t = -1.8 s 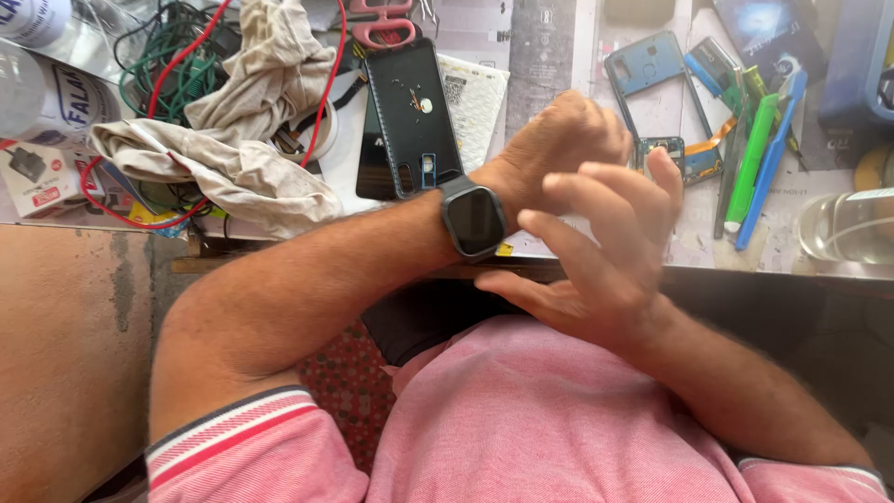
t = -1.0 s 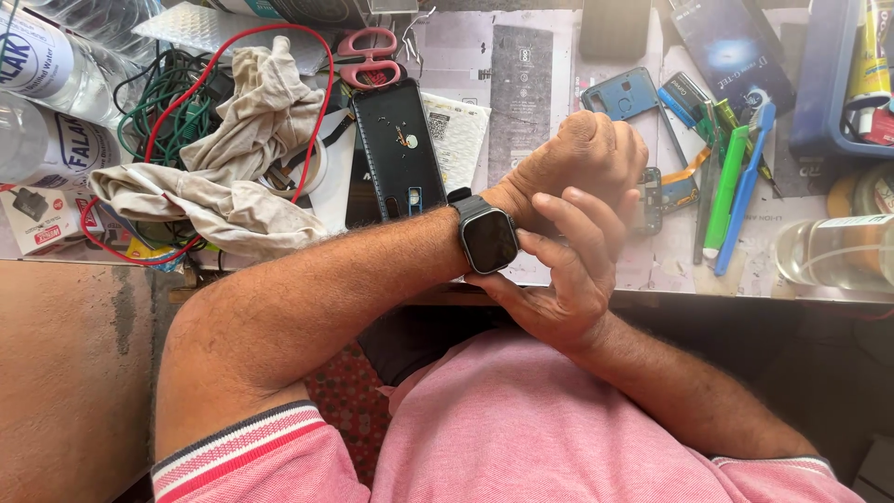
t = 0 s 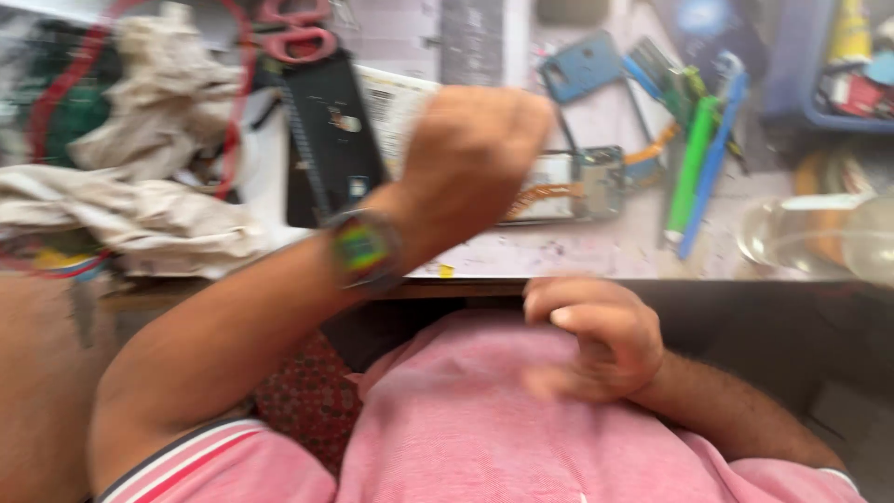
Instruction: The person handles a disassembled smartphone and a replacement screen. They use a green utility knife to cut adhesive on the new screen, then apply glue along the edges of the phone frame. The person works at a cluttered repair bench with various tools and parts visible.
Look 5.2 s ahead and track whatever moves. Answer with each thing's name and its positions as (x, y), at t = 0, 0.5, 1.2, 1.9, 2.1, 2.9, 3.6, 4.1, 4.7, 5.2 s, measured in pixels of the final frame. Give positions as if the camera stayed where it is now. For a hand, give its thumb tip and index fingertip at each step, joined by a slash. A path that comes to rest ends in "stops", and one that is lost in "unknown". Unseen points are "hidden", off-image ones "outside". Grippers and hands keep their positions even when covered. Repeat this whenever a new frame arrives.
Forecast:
opened phone chassis with battery and orange flex cable: (562, 186) (562, 186) (562, 186) (562, 186) (562, 186) (562, 186) (546, 203) (499, 149) (490, 200) (492, 170)
left hand: (552, 127)/(534, 130) (401, 216)/(371, 200) (472, 339)/(434, 291) (403, 385)/(351, 348) (389, 346)/(335, 316) (544, 216)/(556, 148) (545, 192)/(531, 174) (469, 153)/(472, 145) (445, 161)/(515, 150) (460, 155)/(509, 124)
right hand: (531, 388)/(565, 319) (590, 230)/(597, 161) (628, 278)/(649, 232) (590, 263)/(602, 233) (610, 245)/(628, 217) (614, 256)/(639, 224) (629, 261)/(655, 234) (617, 246)/(633, 212) (530, 229)/(516, 185) (487, 238)/(518, 147)

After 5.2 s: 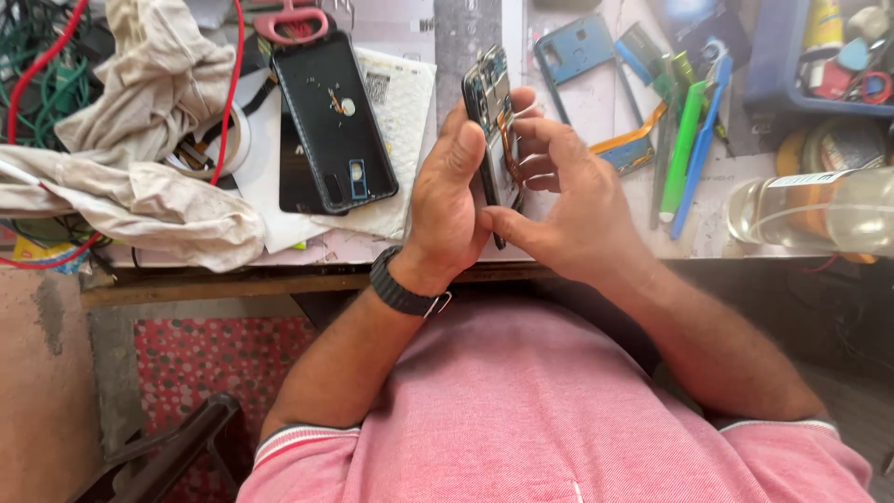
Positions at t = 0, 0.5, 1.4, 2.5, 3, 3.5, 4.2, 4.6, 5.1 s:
opened phone chassis with battery and orange flex cable: (493, 145) (531, 154) (611, 161) (616, 155) (613, 158) (577, 161) (602, 153) (672, 157) (573, 193)
replacement screen with green backing: hidden (507, 129) (519, 151) (503, 151) (500, 144) (486, 134) (446, 136) (355, 185) (285, 143)
left hand: (464, 128)/(510, 100) (514, 148)/(497, 68) (546, 233)/(486, 114) (542, 242)/(470, 133) (541, 231)/(466, 114) (522, 206)/(453, 96) (414, 143)/(429, 76) (302, 146)/(348, 115) (255, 99)/(251, 67)
right hand: (486, 216)/(518, 123) (522, 224)/(552, 123) (568, 247)/(589, 141) (567, 244)/(584, 148) (569, 240)/(588, 144) (542, 240)/(583, 143) (569, 247)/(591, 138) (639, 252)/(625, 153) (613, 261)/(543, 192)

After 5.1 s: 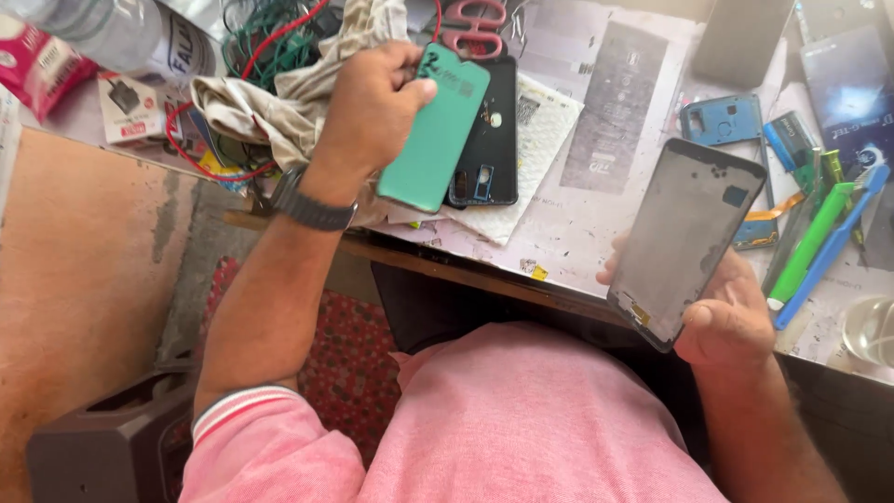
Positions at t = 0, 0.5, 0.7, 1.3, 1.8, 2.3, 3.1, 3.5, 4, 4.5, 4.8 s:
opened phone chassis with battery and orange flex cable: (686, 240) (628, 222) (601, 179) (601, 141) (601, 141) (601, 141) (616, 164) (608, 147) (635, 126) stops
replacement screen with green backing: (434, 129) (430, 112) (444, 127) (517, 140) (559, 133) (600, 229) (463, 251) (443, 243) (536, 247) (585, 278) (583, 272)
left hand: (430, 87)/(437, 63) (409, 72)/(420, 51) (426, 77)/(435, 58) (482, 89)/(481, 85) (507, 108)/(491, 97) (543, 222)/(551, 214) (473, 202)/(479, 156) (437, 194)/(435, 145) (551, 192)/(553, 154) (611, 224)/(617, 201) (607, 218)/(614, 191)
right hand: (701, 315)/(645, 240) (625, 277)/(643, 220) (581, 232)/(626, 176) (583, 238)/(601, 181) (570, 247)/(589, 196) (672, 242)/(670, 198) (589, 229)/(642, 179) (568, 196)/(625, 145) (625, 172)/(659, 153) (736, 299)/(765, 289) (762, 331)/(782, 320)

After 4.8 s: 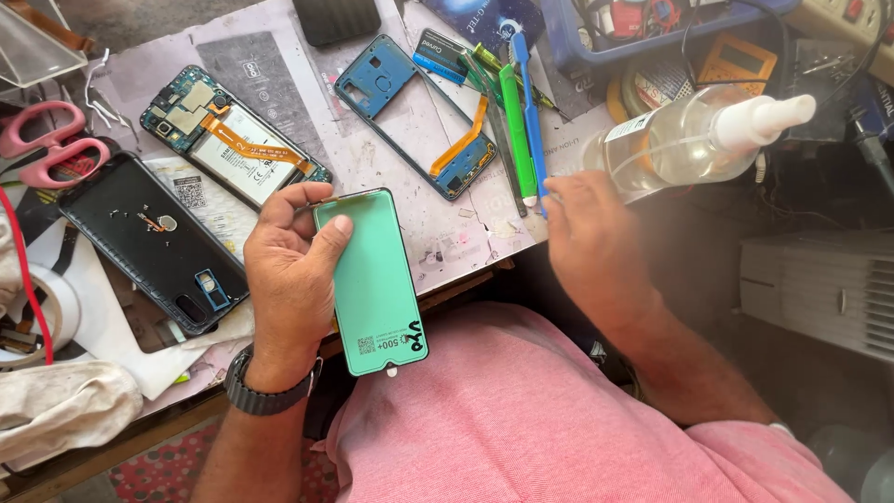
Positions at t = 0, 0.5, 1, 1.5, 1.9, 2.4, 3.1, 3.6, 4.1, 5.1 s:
replacement screen with green backing: (370, 281) (370, 278) (376, 280) (385, 329) (400, 371) (400, 371) (420, 342) (409, 338) (402, 329) (403, 334)
green utility knife: (518, 134) (518, 134) (492, 116) (523, 236) (493, 283) (494, 277) (469, 262) (465, 265) (450, 251) (456, 246)
left hand: (343, 219)/(330, 187) (344, 218)/(331, 188) (331, 209)/(333, 202) (348, 242)/(357, 228) (366, 277)/(373, 271) (366, 286)/(374, 268) (368, 285)/(368, 265) (360, 264)/(370, 262) (356, 262)/(370, 248) (354, 264)/(371, 251)
right hand: (543, 198)/(547, 178) (506, 155)/(523, 130) (497, 132)/(498, 96) (473, 233)/(496, 212) (472, 281)/(459, 258) (459, 276)/(458, 256) (424, 295)/(425, 236) (440, 269)/(420, 239) (415, 252)/(402, 227) (420, 259)/(402, 232)

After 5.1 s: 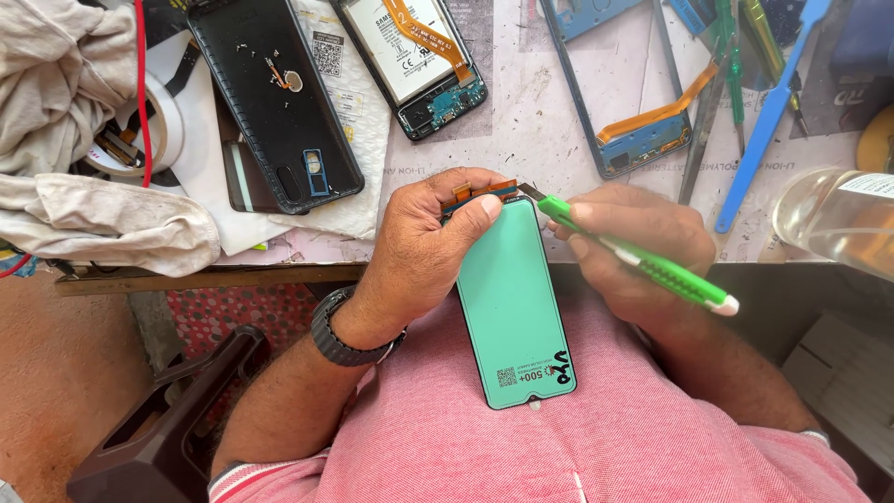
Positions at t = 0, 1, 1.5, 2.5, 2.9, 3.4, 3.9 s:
green utility knife: (634, 253) (640, 246) (639, 250) (657, 247) (641, 235) (642, 233) (644, 227)
left hand: (493, 204)/(514, 193) (494, 203)/(515, 191) (492, 204)/(513, 191) (497, 182)/(509, 180) stops
right hand: (570, 233)/(576, 205) (576, 228)/(579, 202) (576, 229)/(580, 205) (563, 219)/(582, 195) (546, 205)/(572, 179) stops

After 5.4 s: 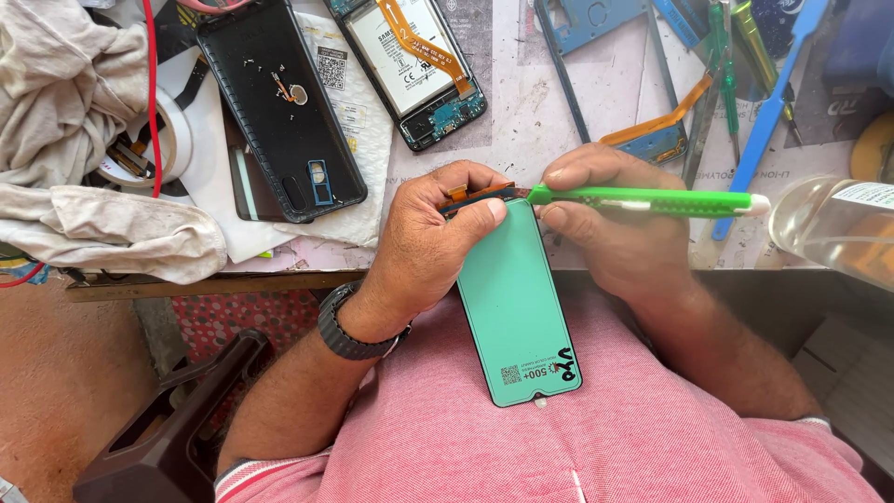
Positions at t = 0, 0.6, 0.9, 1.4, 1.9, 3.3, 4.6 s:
green utility knife: (644, 200) (638, 197) (640, 188) (632, 176) (625, 171) (620, 159) (609, 176)
left hand: (499, 205)/(515, 198) (452, 164)/(504, 196) (452, 164)/(508, 197) (455, 156)/(512, 202) (441, 149)/(509, 209) (434, 148)/(517, 194) (429, 146)/(520, 180)
right hand: (545, 210)/(554, 184) (537, 213)/(545, 182) (536, 210)/(545, 180) (529, 207)/(538, 173) (520, 207)/(527, 170) (512, 208)/(519, 168) (502, 233)/(504, 175)

